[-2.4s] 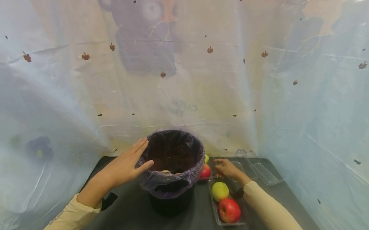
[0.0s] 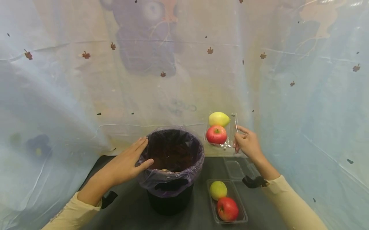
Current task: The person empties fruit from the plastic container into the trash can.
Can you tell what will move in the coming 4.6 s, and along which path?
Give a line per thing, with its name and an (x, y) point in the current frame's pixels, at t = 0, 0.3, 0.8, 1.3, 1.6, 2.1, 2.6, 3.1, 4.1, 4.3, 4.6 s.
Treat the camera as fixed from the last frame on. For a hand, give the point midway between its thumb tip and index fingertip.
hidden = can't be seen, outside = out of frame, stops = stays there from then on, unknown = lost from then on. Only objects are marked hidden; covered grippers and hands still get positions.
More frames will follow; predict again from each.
clear plastic container: (221, 132) (218, 126) (212, 122) (209, 121) (208, 120) (206, 119) (204, 119) (203, 119) (200, 120) stops
red apple: (216, 135) (214, 131) (209, 131) (206, 131) (205, 130) (203, 129) (201, 129) (200, 129) (197, 130) stops
yellow lemon: (219, 119) (217, 115) (209, 113) (206, 111) (204, 111) (202, 109) (199, 109) (198, 109) (193, 110) stops
right hand: (232, 131) (230, 126) (224, 121) (221, 119) (220, 117) (218, 116) (216, 116) (215, 117) (211, 119) stops

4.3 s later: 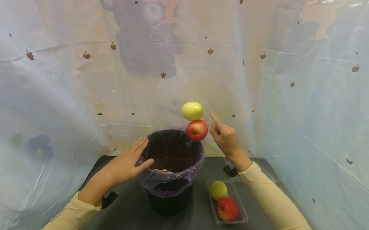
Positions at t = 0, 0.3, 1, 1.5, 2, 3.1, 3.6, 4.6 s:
clear plastic container: (199, 120) (199, 121) (201, 121) (216, 125) (220, 135) (215, 166) (213, 168) (212, 169)
red apple: (197, 130) (196, 131) (184, 152) hidden hidden hidden hidden hidden
yellow lemon: (192, 111) (191, 111) (163, 144) (159, 169) stops
right hand: (211, 119) (210, 120) (211, 119) (225, 121) (228, 135) (221, 159) (220, 162) (220, 162)

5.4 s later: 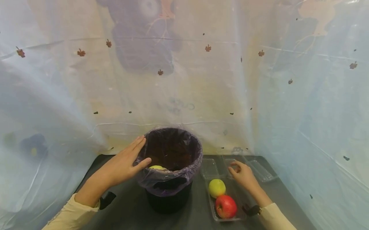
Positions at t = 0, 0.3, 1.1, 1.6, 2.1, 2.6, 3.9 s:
clear plastic container: (225, 199) (225, 199) (225, 199) (224, 200) (224, 200) (224, 199) (227, 177)
red apple: (226, 206) (226, 206) (226, 206) (225, 207) (224, 207) (224, 207) (227, 183)
yellow lemon: (217, 188) (217, 188) (217, 188) (217, 188) (217, 188) (216, 188) (222, 165)
right hand: (228, 167) (231, 177) (230, 192) (229, 195) (230, 196) (229, 195) (235, 173)

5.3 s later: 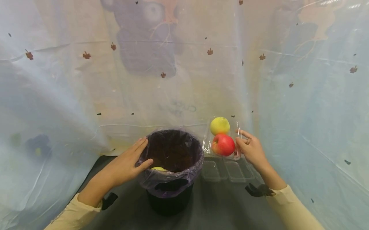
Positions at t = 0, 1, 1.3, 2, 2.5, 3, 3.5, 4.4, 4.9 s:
clear plastic container: (222, 139) (215, 126) (210, 124) (207, 120) (204, 119) (201, 119) (198, 119) (200, 119) (218, 121)
red apple: (223, 145) (215, 134) (212, 132) (207, 130) (203, 130) (200, 131) (196, 131) (178, 168) (173, 165)
yellow lemon: (220, 126) (210, 116) (207, 114) (200, 111) (197, 111) (194, 111) (192, 111) (185, 155) (183, 169)
right hand: (232, 135) (224, 121) (221, 117) (216, 113) (213, 112) (211, 112) (208, 113) (210, 112) (228, 117)

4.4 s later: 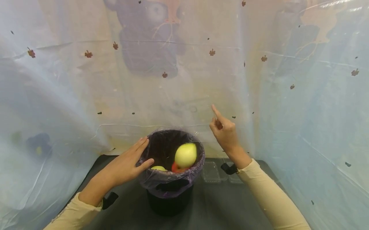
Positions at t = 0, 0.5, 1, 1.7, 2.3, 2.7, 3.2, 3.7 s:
clear plastic container: (201, 119) (220, 122) (226, 130) (228, 148) (227, 166) (225, 180) (222, 192) (221, 203)
yellow lemon: (186, 155) (184, 170) stops
right hand: (211, 112) (229, 118) (239, 128) (240, 146) (239, 164) (234, 175) (230, 186) (228, 196)

